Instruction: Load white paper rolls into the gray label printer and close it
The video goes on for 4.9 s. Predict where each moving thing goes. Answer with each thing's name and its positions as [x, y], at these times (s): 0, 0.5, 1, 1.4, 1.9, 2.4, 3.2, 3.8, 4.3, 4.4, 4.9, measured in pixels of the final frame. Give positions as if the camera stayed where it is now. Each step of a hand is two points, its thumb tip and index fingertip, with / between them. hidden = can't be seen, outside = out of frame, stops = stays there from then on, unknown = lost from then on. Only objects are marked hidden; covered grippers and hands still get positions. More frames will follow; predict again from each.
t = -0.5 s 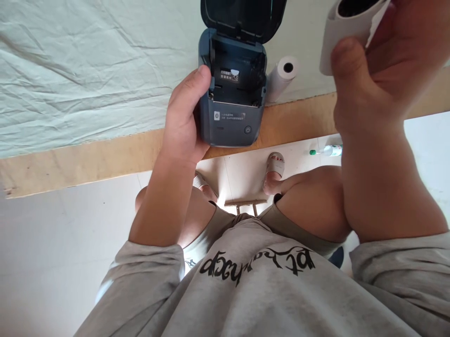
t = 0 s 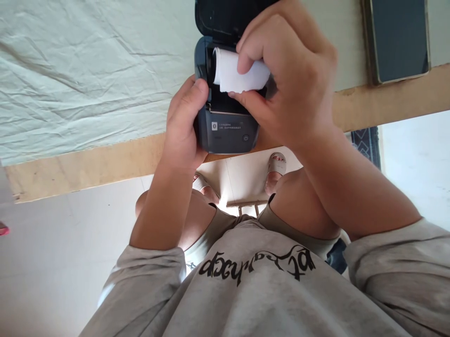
gray label printer: [229, 96] [229, 96] [233, 98] [233, 98] [231, 98] [231, 98] [230, 101] [231, 101] stops
thin white paper roll with wide black core: [240, 71] [232, 93] [238, 100] hidden hidden hidden hidden [235, 110] [241, 101] [242, 103] [314, 68]
left hand: [201, 75]/[219, 94] [212, 93]/[213, 55] [233, 126]/[222, 55] [233, 126]/[217, 55] [223, 96]/[227, 82] [217, 88]/[225, 82] [195, 76]/[229, 83] [193, 70]/[228, 83] unknown
right hand: [252, 84]/[240, 75] [242, 107]/[237, 109] [298, 56]/outside [269, 90]/[269, 49] [238, 120]/[250, 58] [247, 116]/[252, 59] [251, 125]/[251, 58] [267, 103]/[267, 61] [259, 90]/[254, 83] [250, 105]/[247, 85] [334, 81]/[318, 58]

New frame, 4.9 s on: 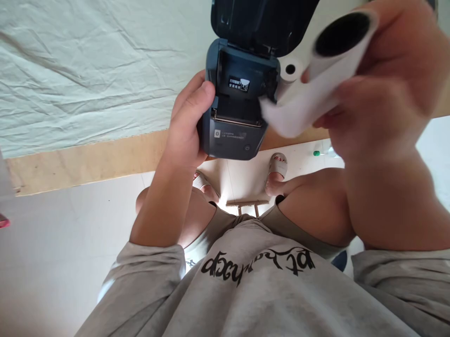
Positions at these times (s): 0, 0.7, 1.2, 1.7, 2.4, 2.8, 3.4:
thin white paper roll with wide black core: [325, 66] [372, 35] [348, 56] stops
white paper roll with narrow black core: [287, 77] [287, 77] [287, 77] [292, 76] [292, 90] [284, 58] [248, 76]
right hand: [344, 80]/[328, 56] [343, 61]/[360, 32] [330, 85]/outside [295, 98]/[280, 61] [290, 107]/[283, 74] [292, 85]/[301, 47] [258, 89]/[260, 84]

